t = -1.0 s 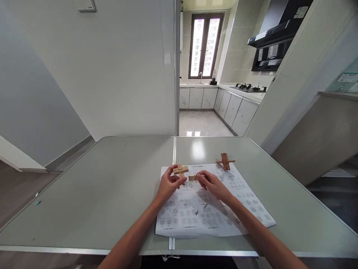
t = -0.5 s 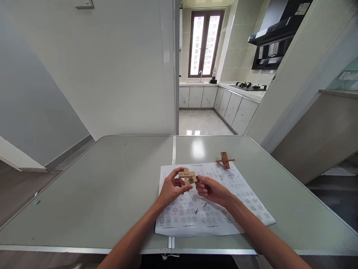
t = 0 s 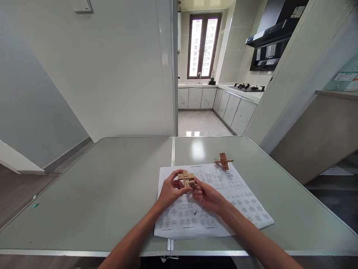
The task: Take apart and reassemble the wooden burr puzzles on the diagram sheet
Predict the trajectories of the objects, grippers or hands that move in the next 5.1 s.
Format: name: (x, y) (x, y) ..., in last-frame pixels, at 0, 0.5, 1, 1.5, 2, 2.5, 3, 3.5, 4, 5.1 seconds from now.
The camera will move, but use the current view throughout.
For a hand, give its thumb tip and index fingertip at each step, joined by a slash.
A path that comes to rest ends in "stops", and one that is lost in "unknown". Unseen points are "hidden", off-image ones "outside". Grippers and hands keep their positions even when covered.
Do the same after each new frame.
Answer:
light wooden burr puzzle: (186, 179) (186, 178) (188, 180) (188, 182) (190, 183) (190, 184) (186, 180) (188, 182) (216, 169) (219, 170)
left hand: (192, 189)/(185, 172) (191, 187)/(184, 171) (194, 192)/(187, 173) (195, 195)/(189, 175) (196, 198)/(191, 178) (196, 199)/(192, 179) (193, 190)/(186, 173) (194, 194)/(189, 174) (191, 183)/(186, 173) (163, 212)/(158, 196)
right hand: (194, 177)/(193, 182) (192, 183)/(187, 178) (197, 180)/(189, 183) (196, 182)/(191, 186) (193, 185)/(186, 186) (193, 186)/(189, 185) (194, 177)/(190, 178) (193, 178)/(197, 190) (216, 169)/(217, 174) (206, 214)/(202, 213)

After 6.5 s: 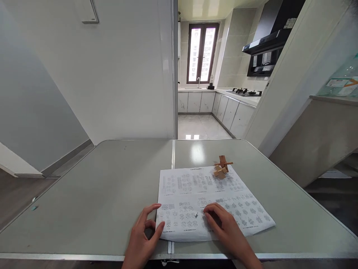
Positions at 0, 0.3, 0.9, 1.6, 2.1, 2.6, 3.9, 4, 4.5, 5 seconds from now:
dark brown wooden burr puzzle: (224, 163) (224, 163) (224, 163) (224, 163) (224, 163) (224, 163) (224, 163) (224, 163) (222, 159) (180, 179)
left hand: (163, 220)/(159, 206) (163, 221)/(161, 208) (164, 224)/(161, 211) (158, 219)/(158, 211) (161, 218)/(159, 213) (163, 220)/(160, 215) (165, 224)/(163, 214) (163, 222)/(160, 216) (166, 204)/(156, 216) (183, 196)/(176, 168)
right hand: (207, 213)/(204, 217) (207, 213)/(204, 217) (207, 213)/(204, 217) (207, 213)/(204, 217) (206, 213)/(204, 217) (206, 213)/(204, 217) (215, 198)/(213, 199) (222, 181)/(221, 181) (223, 154)/(225, 158) (188, 174)/(188, 177)

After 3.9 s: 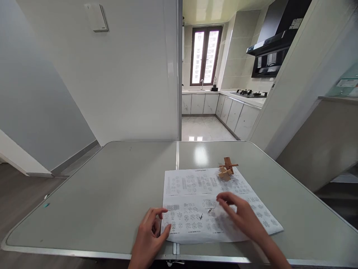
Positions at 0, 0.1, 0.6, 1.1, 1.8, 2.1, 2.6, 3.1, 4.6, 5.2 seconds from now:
dark brown wooden burr puzzle: (228, 164) (228, 164) (227, 160) (184, 180) (182, 187) (183, 186) (183, 183) (183, 184) (183, 183) (184, 186)
left hand: (170, 224)/(168, 214) (168, 221)/(165, 215) (171, 203)/(161, 216) (188, 196)/(181, 168) (189, 201)/(186, 176) (189, 199)/(186, 175) (189, 198)/(184, 171) (189, 199)/(182, 172) (188, 192)/(180, 169) (189, 197)/(182, 172)
right hand: (220, 199)/(218, 200) (228, 182)/(227, 182) (228, 155)/(230, 160) (192, 174)/(192, 177) (190, 181)/(190, 185) (190, 181)/(191, 184) (190, 184)/(189, 183) (190, 184)/(189, 183) (191, 191)/(190, 175) (190, 187)/(189, 189)

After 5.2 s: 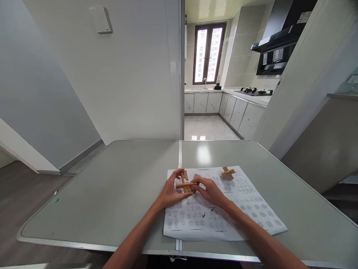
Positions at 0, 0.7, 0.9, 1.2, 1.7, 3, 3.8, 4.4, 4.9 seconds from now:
dark brown wooden burr puzzle: (186, 185) (191, 183) (192, 183) (196, 183) (195, 183) (194, 184) (187, 188) (177, 177) (174, 176)
left hand: (192, 195)/(185, 171) (187, 187)/(189, 180) (183, 183)/(186, 184) (182, 181)/(184, 183) (182, 180)/(181, 186) (191, 198)/(188, 182) (192, 199)/(188, 175) (181, 176)/(172, 166) (159, 167)/(159, 167)
right hand: (193, 185)/(192, 187) (196, 179)/(193, 182) (198, 178)/(194, 181) (204, 176)/(199, 179) (201, 172)/(204, 181) (200, 174)/(200, 176) (196, 179)/(190, 180) (196, 180)/(192, 179) (199, 179)/(195, 181)

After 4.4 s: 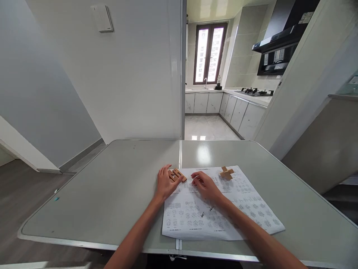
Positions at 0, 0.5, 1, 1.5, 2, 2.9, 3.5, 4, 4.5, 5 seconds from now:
light wooden burr puzzle: (227, 174) (227, 174) (227, 174) hidden hidden (192, 182) (189, 181) (188, 181) (189, 184) (189, 184)
left hand: (181, 176)/(172, 166) (159, 166)/(159, 166) (160, 166)/(159, 165) (161, 166)/(160, 165) (161, 166)/(160, 166) (192, 185)/(191, 173) (194, 189)/(190, 170) (189, 181)/(190, 173) (188, 178)/(192, 177) (188, 180)/(189, 176)
right hand: (196, 179)/(192, 179) (198, 179)/(195, 181) (208, 168)/(210, 163) (215, 169)/(222, 166) (218, 170)/(224, 168) (202, 181)/(203, 186) (195, 179)/(193, 180) (195, 181)/(192, 179) (195, 184)/(192, 180) (191, 190)/(191, 178)

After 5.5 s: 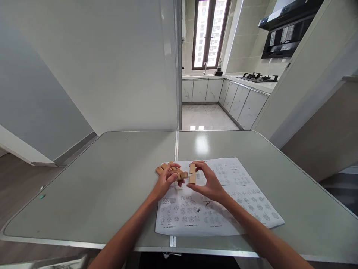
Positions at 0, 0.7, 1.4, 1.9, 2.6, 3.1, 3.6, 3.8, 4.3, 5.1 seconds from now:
light wooden burr puzzle: (180, 176) (181, 172) (187, 180) (193, 179) (193, 178) (193, 179) (192, 179) (191, 179) (191, 179) (185, 173)
dark brown wooden burr puzzle: (163, 168) (163, 168) (163, 168) (163, 168) (167, 172) (173, 172) (173, 173) (172, 173) (172, 175) (168, 180)
light notched wooden puzzle piece: (192, 174) (188, 180) hidden hidden hidden hidden hidden hidden hidden hidden
left hand: (179, 173)/(181, 169) (188, 182)/(181, 166) (188, 186)/(184, 170) (190, 189)/(187, 170) (191, 189)/(182, 166) (186, 186)/(174, 163) (181, 176)/(174, 163) (181, 177)/(174, 163) (180, 180)/(175, 165) (176, 185)/(170, 170)
right hand: (187, 184)/(190, 167) (191, 174)/(190, 166) (195, 173)/(193, 176) (201, 166)/(204, 176) (198, 168)/(201, 175) (197, 168)/(199, 172) (188, 188)/(186, 169) (188, 186)/(185, 169) (188, 185)/(184, 172) (181, 181)/(179, 168)

